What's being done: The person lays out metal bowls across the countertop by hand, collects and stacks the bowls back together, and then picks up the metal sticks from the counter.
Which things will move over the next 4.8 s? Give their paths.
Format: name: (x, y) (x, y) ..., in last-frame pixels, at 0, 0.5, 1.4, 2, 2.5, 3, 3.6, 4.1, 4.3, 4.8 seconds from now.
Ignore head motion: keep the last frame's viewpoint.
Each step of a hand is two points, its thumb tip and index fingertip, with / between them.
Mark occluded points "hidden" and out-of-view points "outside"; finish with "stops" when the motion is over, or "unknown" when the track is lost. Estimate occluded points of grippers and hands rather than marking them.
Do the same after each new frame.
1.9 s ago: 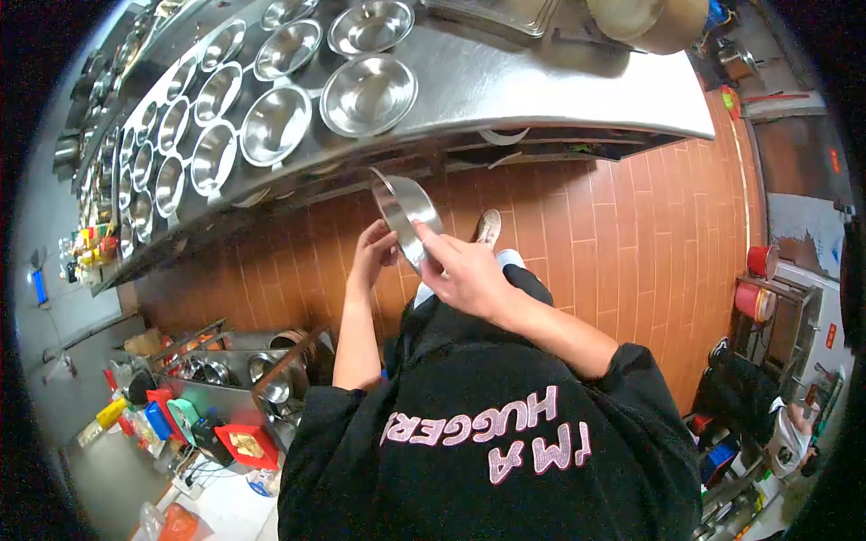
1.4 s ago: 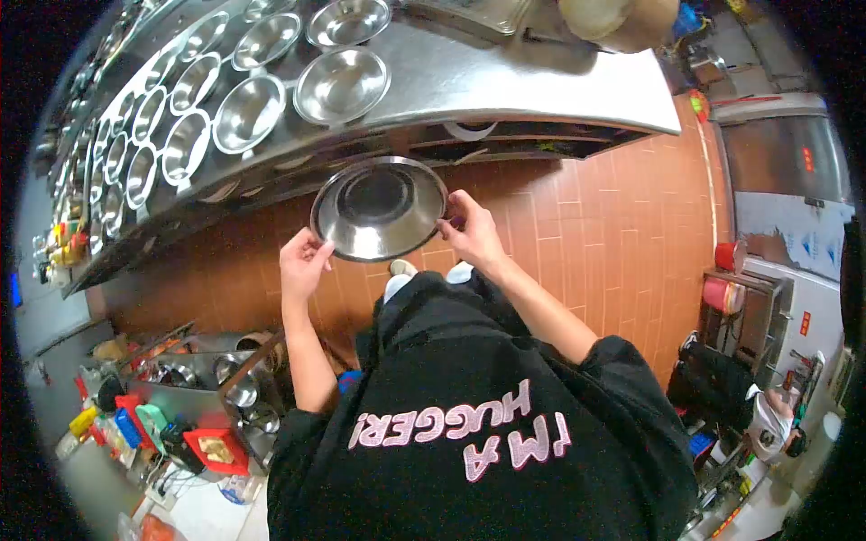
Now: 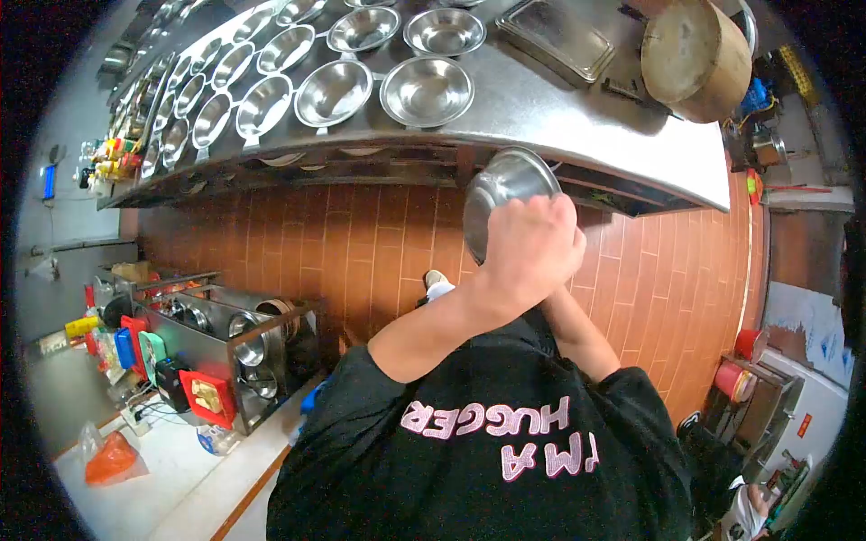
small steel bowl: (506, 196) (495, 196) (544, 108) (536, 89) stops
steel bowl (top of nested stack): hidden hidden hidden (178, 76) (178, 76) (178, 76) (178, 76) (177, 76) (168, 81) (162, 116)
left hand: (572, 226)/(553, 226) (439, 185)/(437, 195) (358, 159)/(361, 179) (286, 187)/(295, 194) (212, 218)/(218, 232) (155, 213)/(158, 219) (141, 124)/(145, 121) (161, 87)/(163, 89) (157, 94)/(160, 94) (153, 127)/(154, 125)
right hand: (518, 228)/(498, 216) (538, 224)/(532, 217) (571, 125)/(572, 129) (429, 70)/(424, 81) (220, 147)/(225, 158) (165, 139)/(167, 155) (174, 86)/(177, 86) (190, 76)/(195, 72) (175, 81)/(179, 77) (168, 119)/(174, 109)

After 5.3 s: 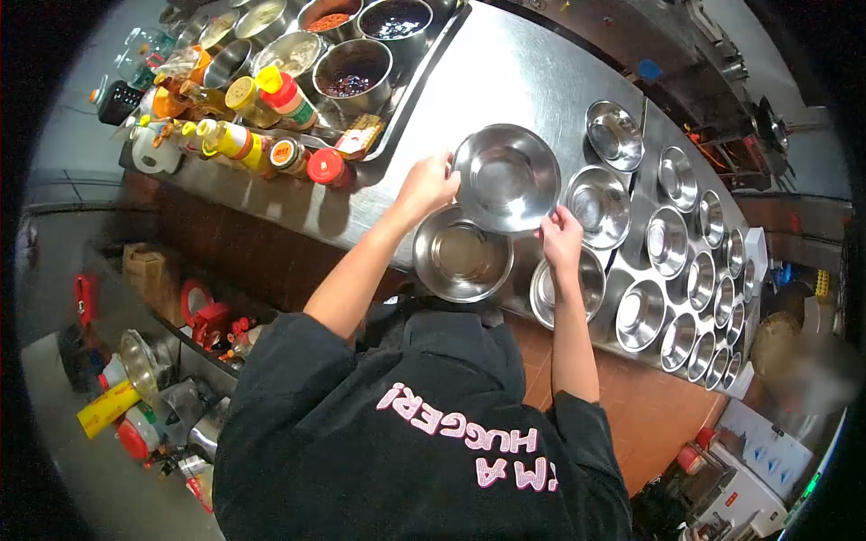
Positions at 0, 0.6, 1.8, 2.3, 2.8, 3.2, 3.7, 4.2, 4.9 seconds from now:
steel bowl (top of nested stack): (506, 177) (464, 251) (573, 295) (600, 279) (607, 210) (613, 204) (617, 137) (620, 134) (682, 180)
left hand: (454, 171)/(450, 165) (418, 252)/(405, 243) (537, 283)/(529, 271) (571, 263)/(564, 260) (573, 188)/(571, 181) (584, 181)/(575, 176) (589, 119)/(581, 111) (581, 107)/(574, 102) (666, 154)/(661, 145)
right hand: (545, 216)/(542, 213) (505, 285)/(518, 264) (596, 319)/(608, 308) (623, 302)/(627, 290) (633, 233)/(640, 227) (640, 228)/(639, 223) (643, 158)/(644, 154) (658, 162)/(654, 160) (699, 202)/(699, 202)

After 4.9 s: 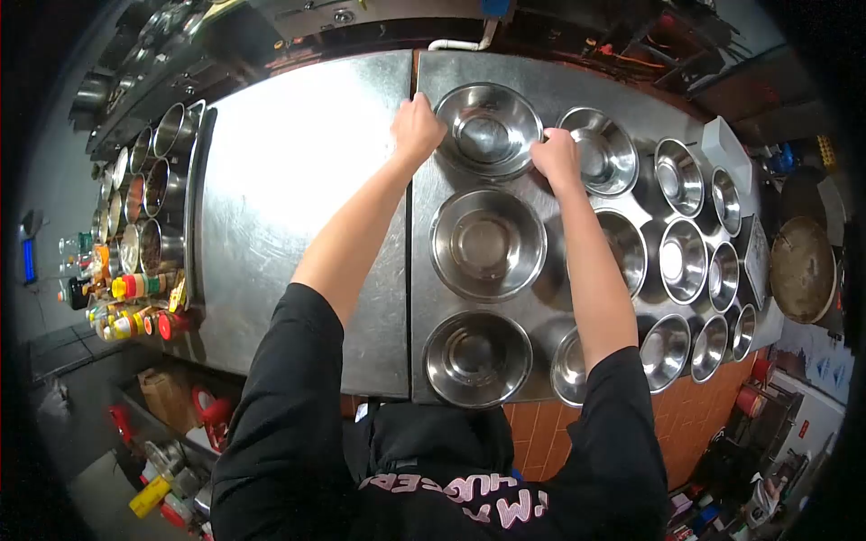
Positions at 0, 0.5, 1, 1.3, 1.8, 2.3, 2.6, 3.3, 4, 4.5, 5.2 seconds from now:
steel bowl (top of nested stack): (487, 131) (487, 126) (491, 232) (488, 246) (494, 258) (476, 364) (475, 367) (481, 363) (594, 382) (593, 373) (614, 355)
left hand: (432, 116)/(423, 108) (427, 122)/(422, 126) (431, 230)/(424, 230) (432, 242)/(422, 235) (433, 255)/(426, 257) (426, 369)/(417, 365) (423, 367)/(417, 357) (431, 367)/(424, 362) (556, 379)/(545, 372) (553, 367)/(542, 359) (578, 354)/(563, 348)
right hand: (538, 143)/(546, 142) (531, 146)/(532, 145) (542, 245)/(544, 241) (542, 256)/(552, 247) (550, 267)/(551, 257) (523, 370)/(528, 353) (526, 373)/(536, 356) (519, 377)/(540, 357) (616, 403)/(625, 385) (617, 397)/(625, 390) (638, 372)/(638, 366)

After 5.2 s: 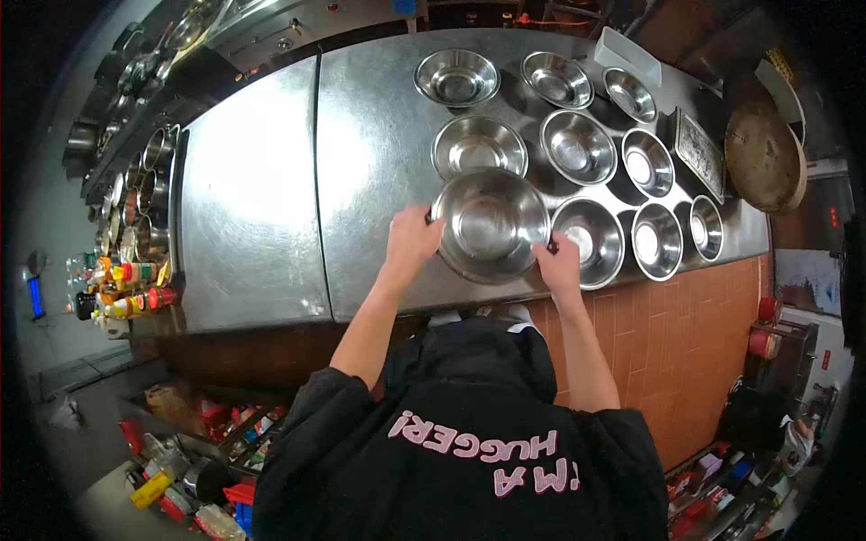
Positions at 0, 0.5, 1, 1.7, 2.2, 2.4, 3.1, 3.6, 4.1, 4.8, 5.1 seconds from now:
steel bowl (top of nested stack): (491, 225) (481, 151) (479, 156) (453, 72) (455, 75) (453, 78) (444, 121) (554, 62) (559, 76) (567, 67) (575, 112)
left hand: (438, 221)/(428, 223) (440, 156)/(432, 160) (436, 153)/(428, 158) (414, 72)/(408, 76) (416, 78)/(412, 85) (420, 81)/(418, 91) (403, 125)/(401, 138) (518, 52)/(513, 62) (525, 67)/(513, 68) (534, 53)/(524, 64) (537, 100)/(527, 112)
right hand: (536, 246)/(539, 243) (521, 165)/(526, 170) (522, 166)/(523, 163) (489, 73)/(496, 78) (493, 73)/(497, 73) (482, 78)/(485, 81) (481, 117)/(486, 123) (588, 65)/(589, 70) (589, 80)/(593, 81) (600, 74)/(600, 77) (616, 115)/(613, 116)

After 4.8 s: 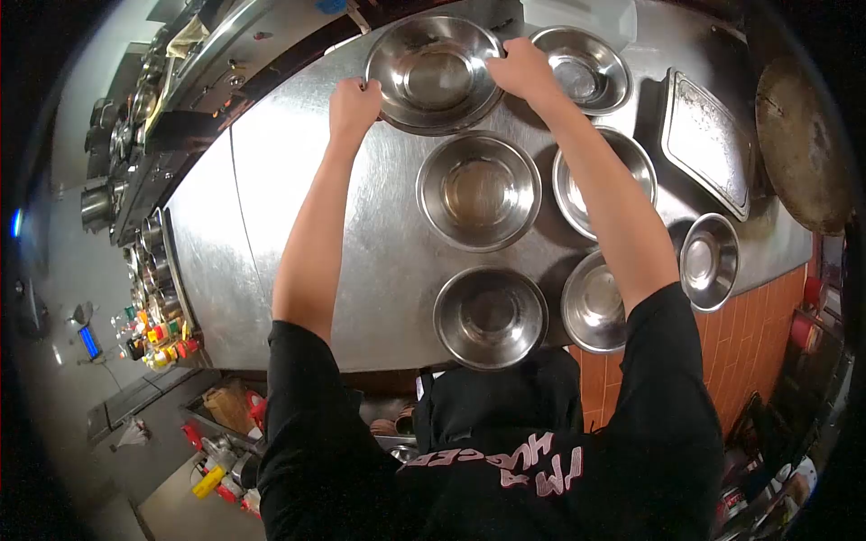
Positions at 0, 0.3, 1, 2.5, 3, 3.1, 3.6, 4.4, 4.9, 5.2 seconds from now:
steel bowl (top of nested stack): (434, 74) (457, 145) (478, 176) (484, 331) (490, 315) (489, 326) (580, 355) (617, 312) (612, 310) (633, 292)
left hand: (374, 82)/(370, 101) (396, 148)/(393, 165) (413, 171)/(404, 178) (431, 323)/(420, 328) (436, 320)/(431, 316) (435, 326)/(430, 325) (520, 357)/(507, 357) (572, 312)/(552, 322) (569, 317)/(554, 314) (584, 296)/(564, 300)
right hand: (491, 65)/(504, 62) (525, 131)/(531, 125) (526, 166)/(542, 157) (536, 340)/(547, 330) (531, 331)/(538, 322) (530, 344)/(535, 334) (620, 375)/(625, 356) (654, 331)/(662, 317) (653, 314)/(654, 299) (676, 295)/(672, 281)

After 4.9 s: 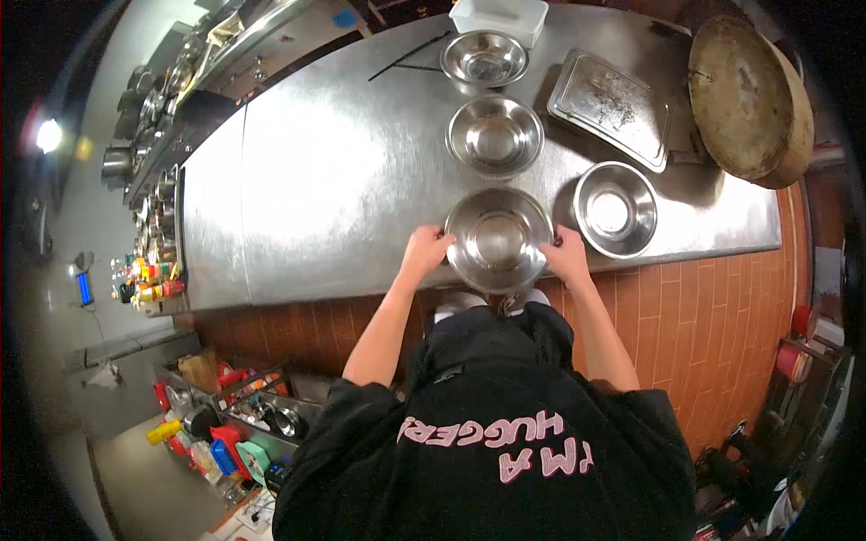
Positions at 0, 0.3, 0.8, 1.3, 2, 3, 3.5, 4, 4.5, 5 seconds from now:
steel bowl (top of nested stack): (498, 239) (499, 207) (493, 130) (493, 135) (482, 79) (481, 60) (478, 83) (473, 159) (468, 179) (477, 187)
left hand: (452, 238)/(444, 241) (445, 202)/(436, 213) (450, 121)/(438, 135) (452, 128)/(442, 141) (433, 74)/(429, 85) (444, 52)/(443, 55) (439, 81)/(441, 89) (425, 158)/(424, 162) (420, 179)/(419, 189) (398, 142)/(393, 144)
right hand: (542, 245)/(547, 237) (549, 211)/(551, 206) (535, 134)/(539, 138) (535, 131)/(551, 132) (527, 79)/(531, 84) (521, 63)/(522, 64) (519, 87)/(525, 88) (514, 163)/(517, 156) (513, 183)/(521, 175) (519, 195)/(521, 187)

